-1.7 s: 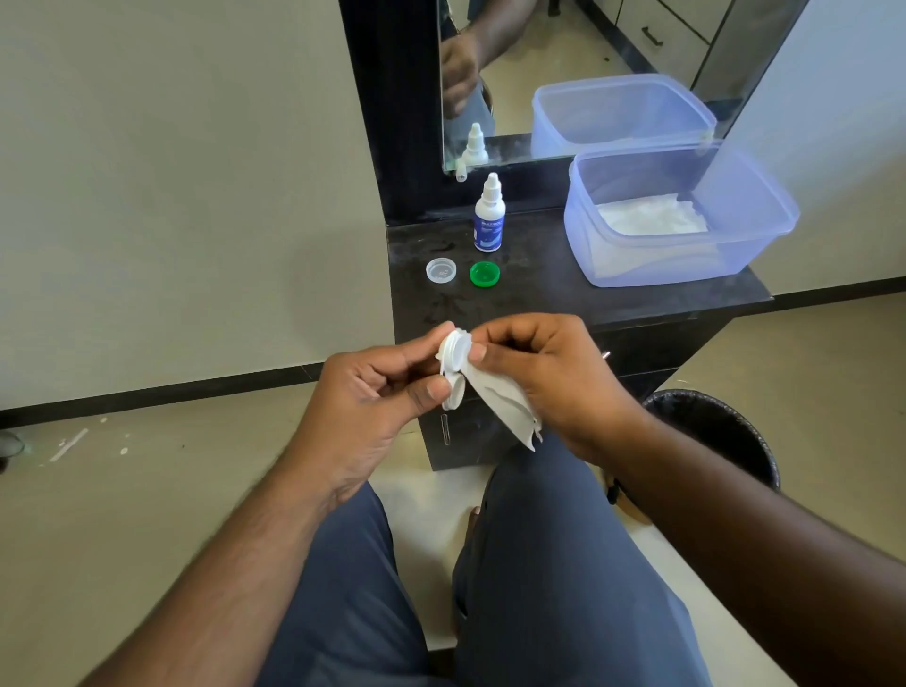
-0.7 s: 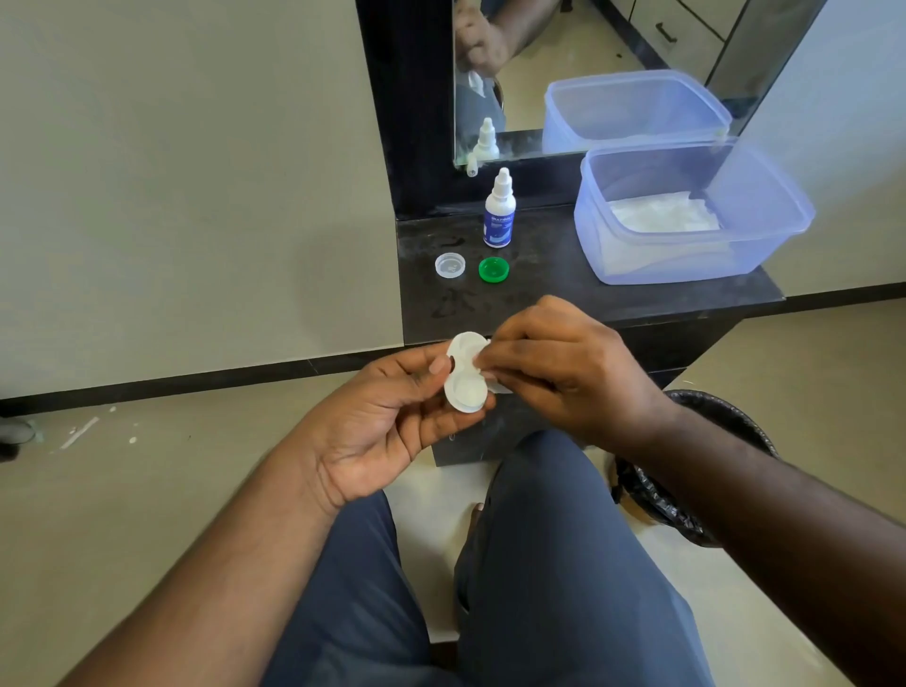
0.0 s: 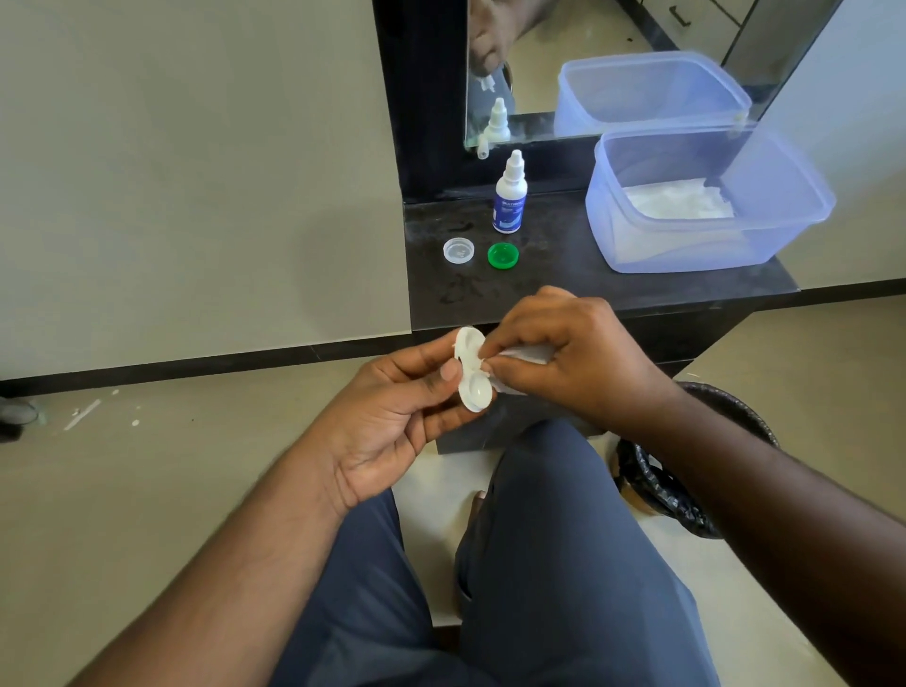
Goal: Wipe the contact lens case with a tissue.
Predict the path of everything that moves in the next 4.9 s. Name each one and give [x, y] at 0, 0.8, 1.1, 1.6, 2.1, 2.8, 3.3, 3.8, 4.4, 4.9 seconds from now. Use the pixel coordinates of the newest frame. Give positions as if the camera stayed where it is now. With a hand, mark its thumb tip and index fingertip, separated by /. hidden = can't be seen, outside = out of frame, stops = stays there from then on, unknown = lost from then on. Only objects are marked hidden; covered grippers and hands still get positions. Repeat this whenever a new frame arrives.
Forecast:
white contact lens case: [471, 368] [468, 385] [470, 396] [468, 387] [468, 386] [463, 384] [448, 373] stops
white tissue: [518, 361] [508, 394] [504, 411] [513, 415] [513, 429] [508, 438] [486, 411] [493, 416] [485, 408] [479, 401]
left hand: [459, 373]/[480, 338] [454, 392]/[465, 352] [458, 401]/[469, 362] [462, 402]/[468, 353] [471, 411]/[468, 348] [453, 395]/[454, 345] [441, 379]/[448, 347] [461, 396]/[451, 347] [460, 399]/[450, 348] [443, 388]/[448, 348]
right hand: [486, 360]/[480, 349] [483, 381]/[476, 363] [485, 401]/[476, 394] [486, 394]/[478, 382] [485, 387]/[477, 378] [490, 381]/[478, 383] [487, 402]/[482, 391] [485, 402]/[482, 392] [481, 406]/[478, 393] [502, 407]/[496, 397]

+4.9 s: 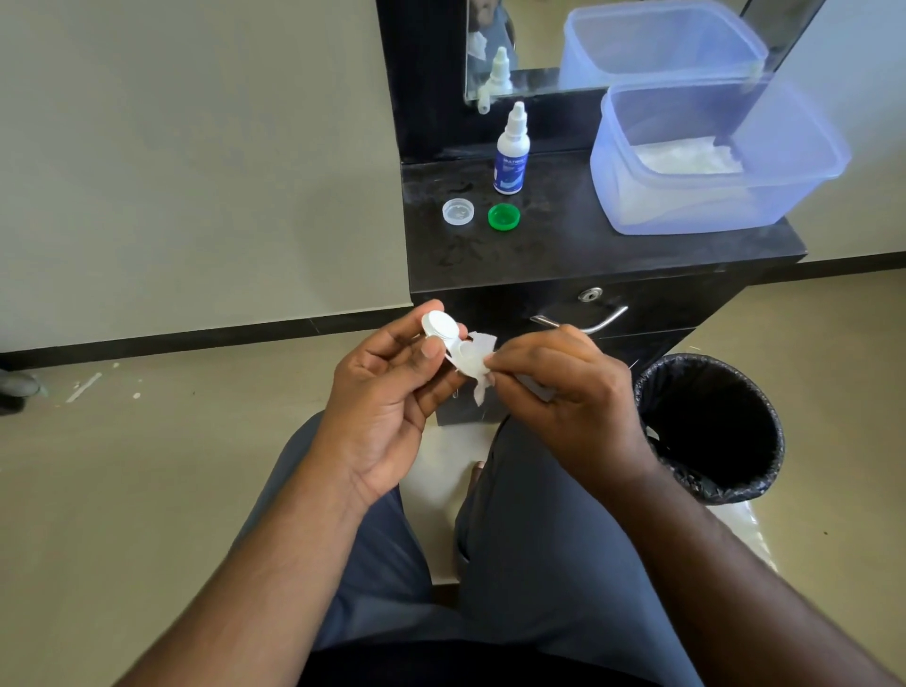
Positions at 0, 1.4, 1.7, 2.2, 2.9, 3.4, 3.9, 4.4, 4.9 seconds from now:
white contact lens case: [449, 339] [470, 344] [457, 333] [447, 328] [448, 337] [458, 352] [464, 362] [473, 368] [469, 389]
white tissue: [477, 361] [509, 391] [501, 389] [491, 399] [502, 385] [506, 392] [505, 408] [512, 392] [521, 398]
left hand: [440, 347]/[445, 308] [453, 349]/[457, 302] [444, 343]/[441, 293] [441, 340]/[430, 290] [452, 358]/[443, 328] [451, 360]/[449, 332] [455, 363]/[453, 337] [460, 364]/[460, 337] [472, 373]/[440, 316]
right hand: [500, 366]/[494, 357] [498, 339]/[491, 322] [497, 345]/[493, 328] [492, 357]/[488, 345] [496, 338]/[486, 337] [491, 350]/[481, 346] [484, 356]/[476, 355] [500, 345]/[495, 338] [488, 357]/[478, 352]

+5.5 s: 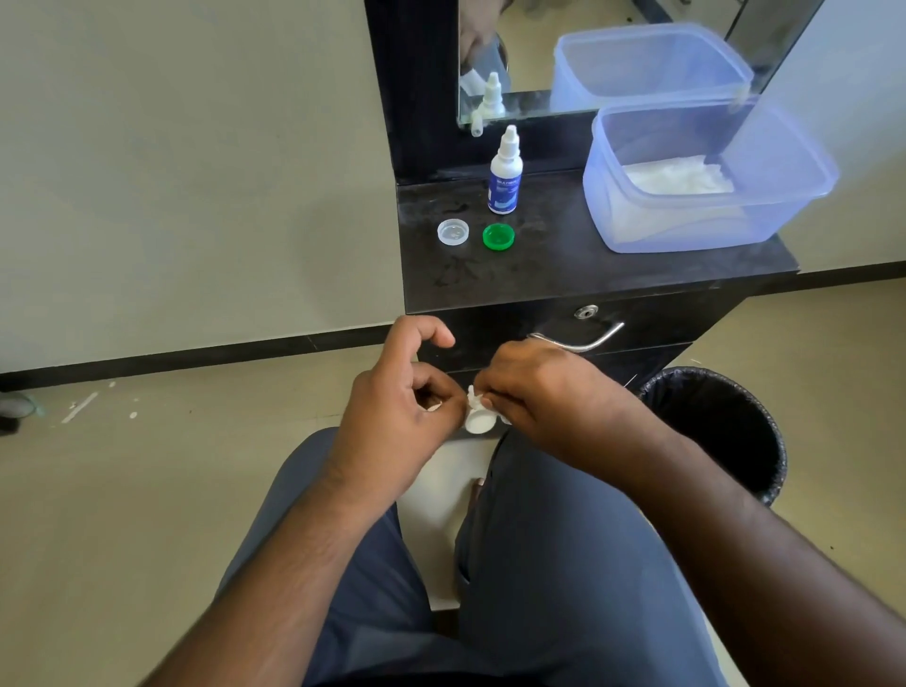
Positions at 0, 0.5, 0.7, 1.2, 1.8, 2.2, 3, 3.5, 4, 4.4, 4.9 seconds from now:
white contact lens case: [474, 415] [471, 402] [473, 395] [473, 393] [467, 377] [473, 374] [480, 384] [458, 346] [455, 339] [459, 357] [484, 406]
white tissue: [490, 405] [477, 382] [478, 380] [505, 409] [498, 389] [524, 368] [533, 432] [495, 420] [481, 405] [492, 416] [528, 448]
left hand: [476, 399]/[455, 342] [471, 386]/[446, 343] [469, 377]/[445, 338] [455, 376]/[420, 391] [455, 365]/[401, 377] [459, 369]/[420, 345] [468, 384]/[435, 334] [460, 362]/[412, 327] [470, 359]/[420, 333] [472, 382]/[439, 339] [484, 422]/[453, 345]
right hand: [481, 400]/[471, 392] [481, 380]/[481, 388] [486, 383]/[478, 374] [493, 370]/[486, 366] [504, 347]/[498, 331] [529, 330]/[533, 314] [496, 385]/[494, 383] [493, 376]/[489, 364] [491, 354]/[485, 349] [506, 362]/[495, 357] [510, 396]/[500, 396]

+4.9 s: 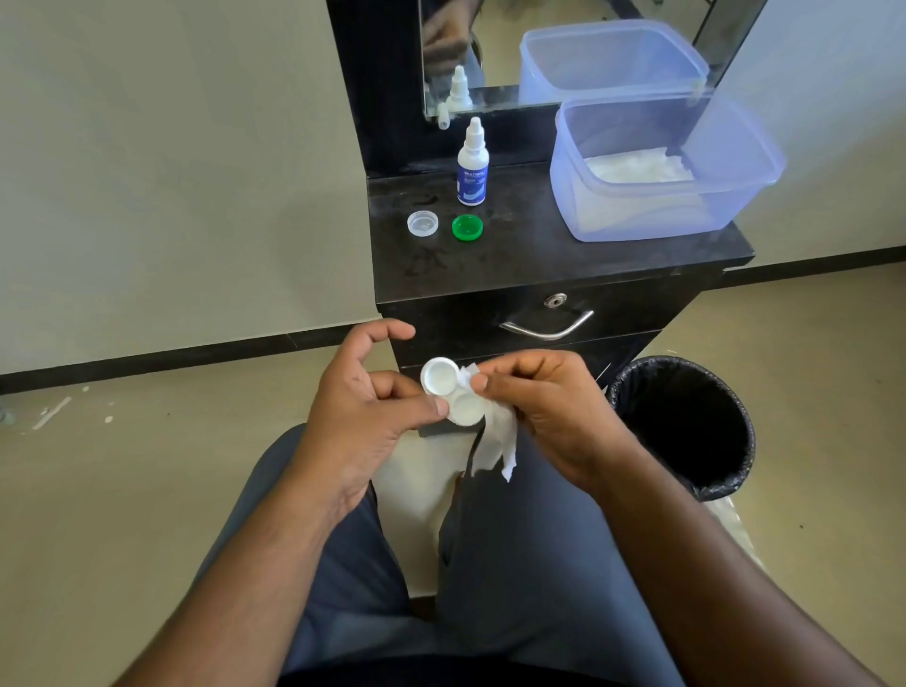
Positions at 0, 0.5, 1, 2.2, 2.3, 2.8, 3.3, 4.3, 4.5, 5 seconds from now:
white contact lens case: [452, 391] [449, 372] [439, 384] [431, 402] [431, 397] [435, 378] [423, 375] [404, 368] stops
white tissue: [495, 431] [483, 419] [483, 440] [467, 417] [465, 419] [475, 413] [460, 396] [448, 404] [448, 406] [450, 373]
left hand: [452, 406]/[420, 332] [463, 393]/[445, 346] [445, 397]/[440, 361] [431, 401]/[448, 378] [429, 396]/[447, 371] [433, 385]/[434, 341] [415, 377]/[418, 340] [397, 369]/[409, 333] stops
right hand: [478, 381]/[468, 381] [468, 374]/[460, 365] [456, 395]/[446, 386] [456, 402]/[442, 401] [455, 401]/[438, 399] [467, 384]/[456, 371] [462, 389]/[456, 376] [446, 391]/[443, 372] [443, 390]/[443, 375] [451, 387]/[448, 374]

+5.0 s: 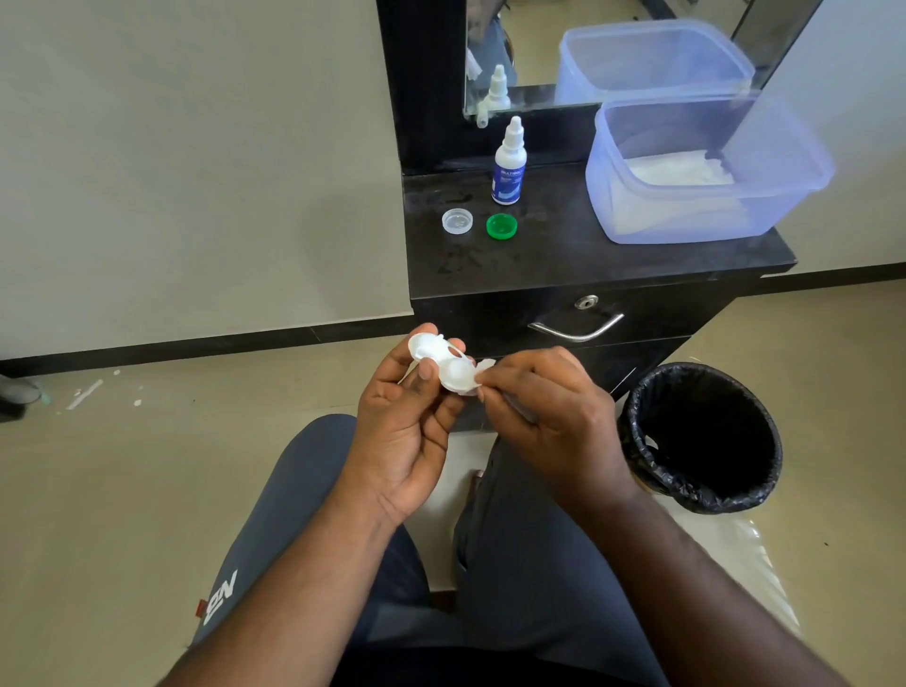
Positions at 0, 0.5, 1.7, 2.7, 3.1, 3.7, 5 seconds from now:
white contact lens case: [443, 361] [454, 360] [495, 386] [484, 404] [485, 391] [505, 410] [491, 386]
white tissue: [484, 370] [498, 374] [535, 407] [466, 375] [499, 367] [495, 378] [532, 407]
left hand: [436, 360]/[438, 328] [455, 371]/[435, 329] [460, 371]/[470, 369] [468, 399]/[477, 407] [469, 389]/[480, 388] [498, 409]/[504, 408] [474, 388]/[484, 392]
right hand: [486, 384]/[483, 371] [498, 371]/[494, 361] [517, 356]/[522, 356] [480, 379]/[472, 369] [499, 348]/[488, 337] [500, 364]/[489, 355] [505, 360]/[500, 348]

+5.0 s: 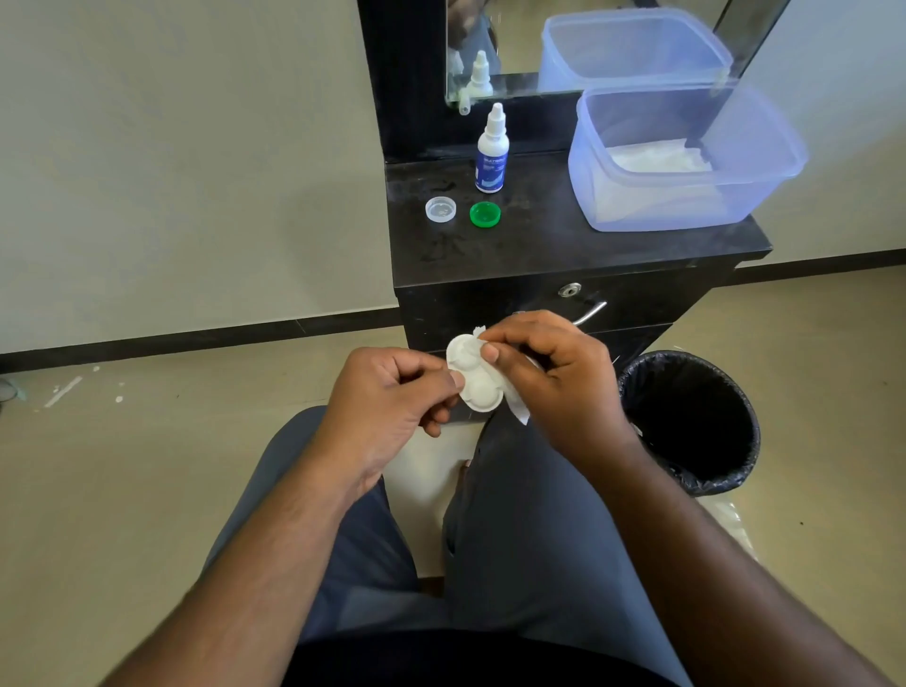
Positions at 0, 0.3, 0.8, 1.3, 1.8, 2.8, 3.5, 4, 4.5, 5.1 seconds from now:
white contact lens case: [474, 373] [469, 380] [462, 388] [460, 389] [449, 372] [425, 349] [438, 346] [438, 332] [430, 315] [463, 317]
white tissue: [514, 392] [493, 367] [514, 369] [483, 368] [466, 365] [468, 394] [451, 364] [483, 369] [478, 400] [487, 400]
left hand: [457, 375]/[467, 378] [453, 383]/[464, 388] [447, 389]/[454, 395] [444, 375]/[457, 375] [434, 373]/[439, 381] [413, 351]/[418, 362] [435, 355]/[440, 365] [428, 341]/[437, 350] [420, 326]/[429, 332] [451, 332]/[451, 316]
right hand: [488, 346]/[483, 335] [488, 350]/[479, 340] [501, 323]/[494, 326] [456, 339]/[446, 337] [463, 346]/[457, 347] [465, 377]/[457, 369] [472, 374]/[459, 365] [483, 338]/[478, 327] [468, 346]/[463, 336] [499, 335]/[478, 332]

